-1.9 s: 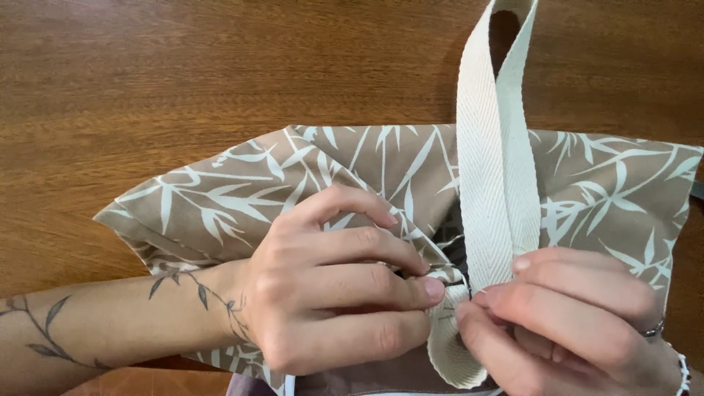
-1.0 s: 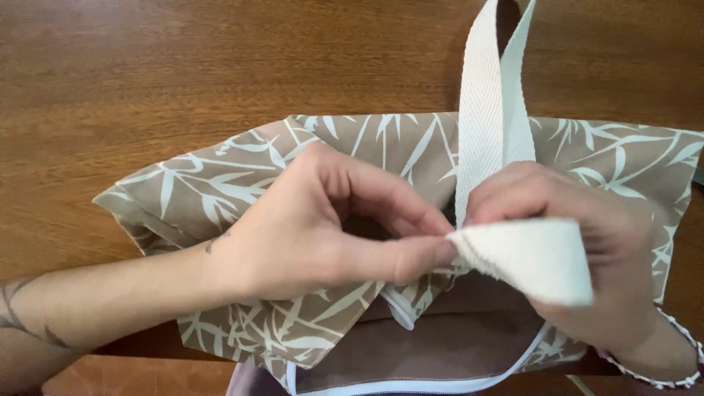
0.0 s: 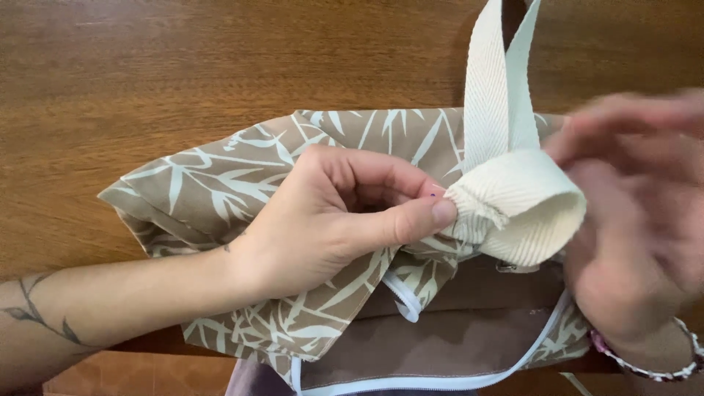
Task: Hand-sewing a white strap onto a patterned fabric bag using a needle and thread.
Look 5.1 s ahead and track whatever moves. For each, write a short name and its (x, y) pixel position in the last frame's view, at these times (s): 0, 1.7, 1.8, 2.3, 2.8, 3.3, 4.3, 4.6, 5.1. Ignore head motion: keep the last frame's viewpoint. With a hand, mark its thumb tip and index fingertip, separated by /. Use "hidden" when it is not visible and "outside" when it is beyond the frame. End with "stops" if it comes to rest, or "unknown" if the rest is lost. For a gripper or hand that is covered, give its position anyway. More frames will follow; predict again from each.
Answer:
brown leaf-patterned fabric bag: (401, 264) (393, 263) (394, 262) (392, 268) (394, 268) (393, 262) (384, 257) (391, 260) (389, 262)
white woven strap: (504, 165) (491, 149) (492, 149) (486, 157) (490, 151) (483, 146) stops
sewing needle with thread: hidden (468, 254) (468, 254) (447, 265) (445, 280) (450, 313) (492, 211) (492, 215) (485, 220)
left hand: (445, 215)/(450, 218) (425, 205)/(424, 211) (427, 210)/(423, 215) (432, 219)/(425, 222) (431, 214)/(426, 215) (424, 200)/(420, 208) (421, 206)/(419, 210) (420, 206)/(419, 211) (423, 213)/(422, 212)
right hand: (576, 164)/(639, 111) (512, 264)/(558, 215) (455, 263)/(512, 226) (447, 290)/(460, 281) (457, 322)/(456, 364) outside (524, 186)/(501, 209) (520, 187)/(508, 207) (496, 196)/(493, 212)

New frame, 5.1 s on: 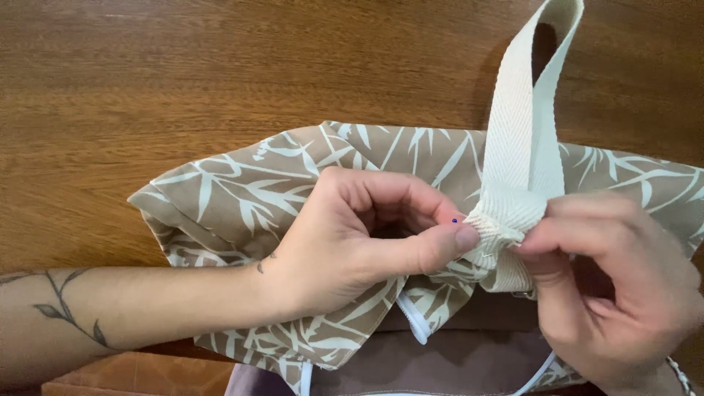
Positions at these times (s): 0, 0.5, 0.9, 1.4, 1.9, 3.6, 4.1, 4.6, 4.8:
brown leaf-patterned fabric bag: (420, 283) (416, 279) (425, 267) (422, 219) (421, 222) (429, 268) (442, 310) (450, 319) (449, 325)
white woven strap: (521, 176) (519, 177) (523, 181) (526, 185) (525, 189) (536, 195) (540, 191) (558, 204) (571, 208)
sewing needle with thread: (515, 246) (515, 251) (514, 272) (519, 287) (528, 290) (542, 283) (536, 311) (528, 345) (475, 365)
left hand: (466, 241)/(463, 238) (465, 236)/(460, 237) (475, 274)/(472, 245) (493, 270)/(498, 257) (498, 271)/(497, 258) (478, 271)/(504, 262) (490, 249)/(459, 265) (505, 282)/(469, 286) (527, 311)/(462, 309)
right hand: (529, 225)/(523, 240) (533, 236)/(528, 252) (538, 247)/(537, 262) (539, 268)/(536, 286) (557, 286)/(553, 298) (572, 276)/(566, 282) unknown

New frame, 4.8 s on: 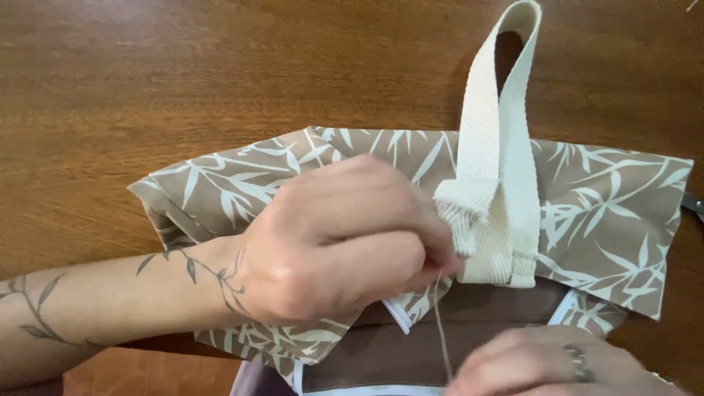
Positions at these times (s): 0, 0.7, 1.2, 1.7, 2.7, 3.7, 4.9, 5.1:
brown leaf-patterned fabric bag: (418, 299) (417, 192) (419, 236) (414, 249) stops
white woven strap: (495, 176) (489, 184) (498, 172) (543, 186) stops
sewing needle with thread: (442, 335) (507, 279) (409, 305) outside outside outside outside outside
left hand: (453, 259)/(409, 267) (454, 293)/(402, 313) (438, 341)/(341, 281) outside outside outside outside outside
right hand: (520, 394)/(467, 379) (472, 263)/(489, 252) (495, 230)/(522, 221) (454, 333)/(494, 319) outside outside outside outside

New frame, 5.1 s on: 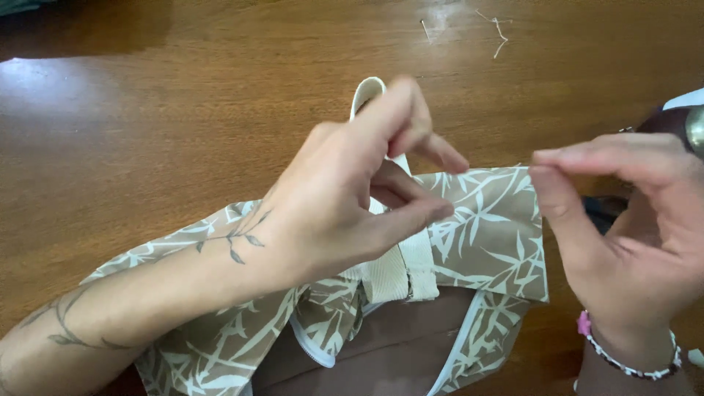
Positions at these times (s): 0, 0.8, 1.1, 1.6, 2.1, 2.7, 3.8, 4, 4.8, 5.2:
sewing needle with thread: (512, 167) (524, 126) (531, 129) (460, 134) (443, 107) (479, 113) (474, 116) (439, 98) (446, 121) (452, 124)
left hand: (445, 208)/(393, 158) (508, 159)/(436, 140) (571, 83)/(495, 143) (499, 79)/(481, 121) (486, 70)/(494, 93) (482, 63)/(453, 100) (471, 52)/(451, 85) (469, 48)/(424, 79) (471, 44)/(454, 74) (465, 41)/(442, 74)
right hand: (531, 159)/(571, 163) (570, 109)/(593, 82) (555, 112)/(567, 100) (527, 153)/(533, 129) (451, 205)/(401, 171) (485, 154)/(482, 161) (534, 137)/(529, 147) (515, 131)/(514, 131) (428, 211)/(426, 187) (443, 197)/(433, 191)

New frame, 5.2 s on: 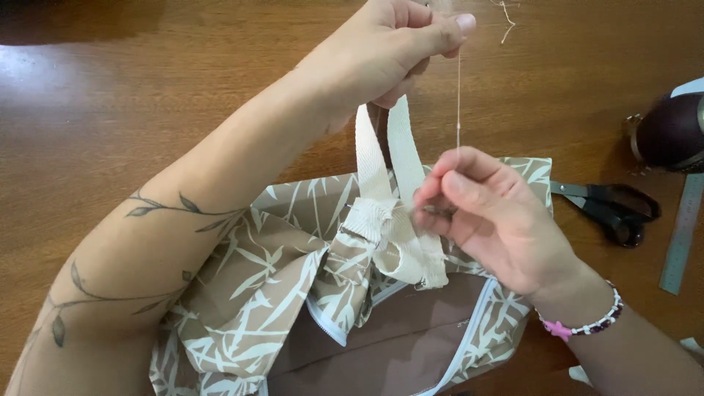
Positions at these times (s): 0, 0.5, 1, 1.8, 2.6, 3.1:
sewing needle with thread: (459, 110) (478, 117) (474, 134) (496, 137) (474, 109) hidden
left hand: (474, 23)/(448, 58) (492, 72)/(454, 119) (484, 87)/(438, 95) (457, 102)/(447, 102) (484, 80)/(457, 100) (470, 47)/(457, 70)
right hand: (450, 186)/(440, 179) (489, 134)/(466, 112) (489, 149)/(502, 129) (523, 122)/(556, 120) (497, 149)/(525, 121) (467, 181)/(409, 144)

